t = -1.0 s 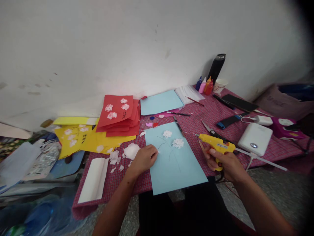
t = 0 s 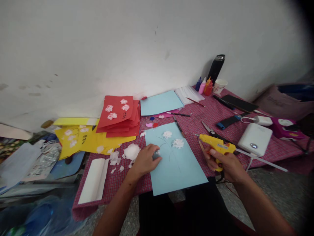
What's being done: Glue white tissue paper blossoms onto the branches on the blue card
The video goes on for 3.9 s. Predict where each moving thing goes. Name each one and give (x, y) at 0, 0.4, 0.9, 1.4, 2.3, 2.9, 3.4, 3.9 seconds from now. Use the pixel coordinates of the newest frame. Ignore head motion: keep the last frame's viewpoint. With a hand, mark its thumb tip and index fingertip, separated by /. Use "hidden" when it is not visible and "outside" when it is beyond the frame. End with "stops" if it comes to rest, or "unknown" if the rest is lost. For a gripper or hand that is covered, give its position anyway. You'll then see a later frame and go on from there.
left hand: (159, 158)/(160, 151) (159, 155)/(160, 152) (159, 154)/(160, 150) (142, 136)/(145, 132) (133, 138)/(136, 135) (134, 143)/(140, 138) (135, 141)/(139, 140) (137, 139)/(140, 139)

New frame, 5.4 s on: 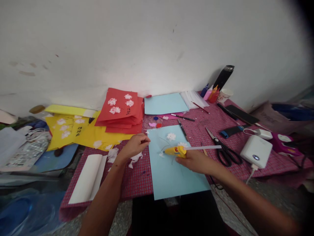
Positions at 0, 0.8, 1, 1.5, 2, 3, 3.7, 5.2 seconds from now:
right hand: (178, 158)/(175, 157) (181, 161)/(179, 161) (181, 162)/(180, 164) (177, 158)/(175, 159) (179, 158)/(175, 159) (178, 159)/(176, 159) (179, 159)/(176, 159) (180, 163)/(178, 162)

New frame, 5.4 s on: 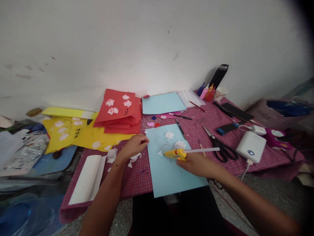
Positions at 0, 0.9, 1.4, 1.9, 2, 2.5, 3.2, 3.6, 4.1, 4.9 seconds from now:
yellow hot glue gun: (177, 154) (210, 156) stops
white tissue paper petal: (148, 141) (159, 147) (160, 149) (160, 150) (160, 150) (160, 149) (160, 150) (160, 149) (160, 149) hidden
white tissue paper petal: hidden hidden hidden hidden hidden hidden hidden hidden (141, 135) (165, 149)
left hand: (147, 143)/(149, 145) (158, 146)/(158, 148) (160, 148)/(160, 150) (160, 149)/(160, 151) (159, 149)/(159, 151) (156, 146)/(161, 147) (156, 149)/(162, 149) (147, 142)/(151, 138) (141, 134)/(142, 136) (167, 147)/(166, 151)
right hand: (179, 161)/(177, 160) (205, 162)/(204, 168) (203, 162)/(202, 168) (203, 162)/(202, 169) (202, 162)/(201, 168) (202, 162)/(199, 166) (201, 162)/(201, 168) (202, 162)/(200, 166) (202, 162)/(199, 164) (203, 161)/(204, 170)

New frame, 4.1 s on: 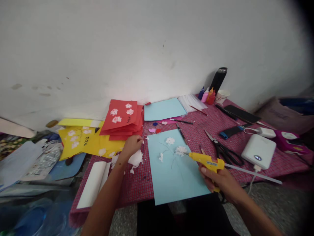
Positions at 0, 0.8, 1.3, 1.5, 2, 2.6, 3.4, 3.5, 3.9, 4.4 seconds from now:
white tissue paper petal: (143, 141) (165, 155) (165, 156) (165, 156) (163, 156) (163, 156) (163, 156) (163, 156) hidden hidden
white tissue paper petal: hidden hidden hidden hidden hidden (146, 138) (155, 142) (163, 149) (167, 156) (165, 158)
left hand: (142, 141)/(143, 142) (167, 153)/(167, 157) (166, 154)/(165, 159) (165, 154)/(164, 160) (160, 154)/(165, 158) (143, 145)/(146, 145) (154, 143)/(156, 143) (160, 148)/(163, 149) (163, 157)/(166, 161) (165, 162)/(169, 157)
right hand: (201, 168)/(199, 171) (202, 167)/(204, 176) (202, 167)/(204, 176) (202, 167)/(203, 175) (202, 167)/(203, 176) (201, 168)/(200, 172) stops

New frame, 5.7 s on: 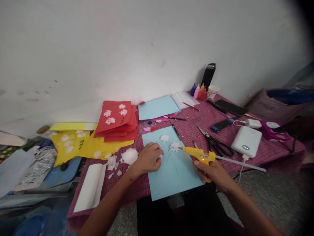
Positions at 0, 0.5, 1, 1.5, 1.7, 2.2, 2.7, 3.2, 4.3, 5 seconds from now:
white tissue paper petal: hidden hidden hidden hidden hidden hidden hidden (128, 170) (127, 171) (150, 161)
left hand: (160, 159)/(164, 155) (158, 157)/(163, 154) (156, 158)/(163, 156) (155, 159)/(161, 159) (152, 159)/(161, 157) (153, 161)/(162, 157) (150, 157)/(158, 153) (125, 149)/(129, 147) (125, 174)/(126, 176) (147, 163)/(149, 164)

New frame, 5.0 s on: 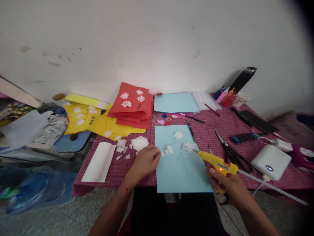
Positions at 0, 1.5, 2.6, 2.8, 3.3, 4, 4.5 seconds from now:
yellow hot glue gun: (219, 164) (176, 140) (195, 143) (207, 139) (215, 127) (201, 125) (200, 125)
white tissue paper petal: (162, 154) (160, 145) (162, 145) stops
left hand: (159, 155)/(161, 156) (158, 146)/(159, 148) (158, 149)/(164, 144) (158, 148)/(162, 149) stops
right hand: (210, 169)/(207, 171) (176, 149)/(181, 151) (193, 152)/(196, 154) (203, 146)/(204, 151) (212, 133)/(213, 133) (200, 130)/(201, 130) (200, 129)/(205, 129)

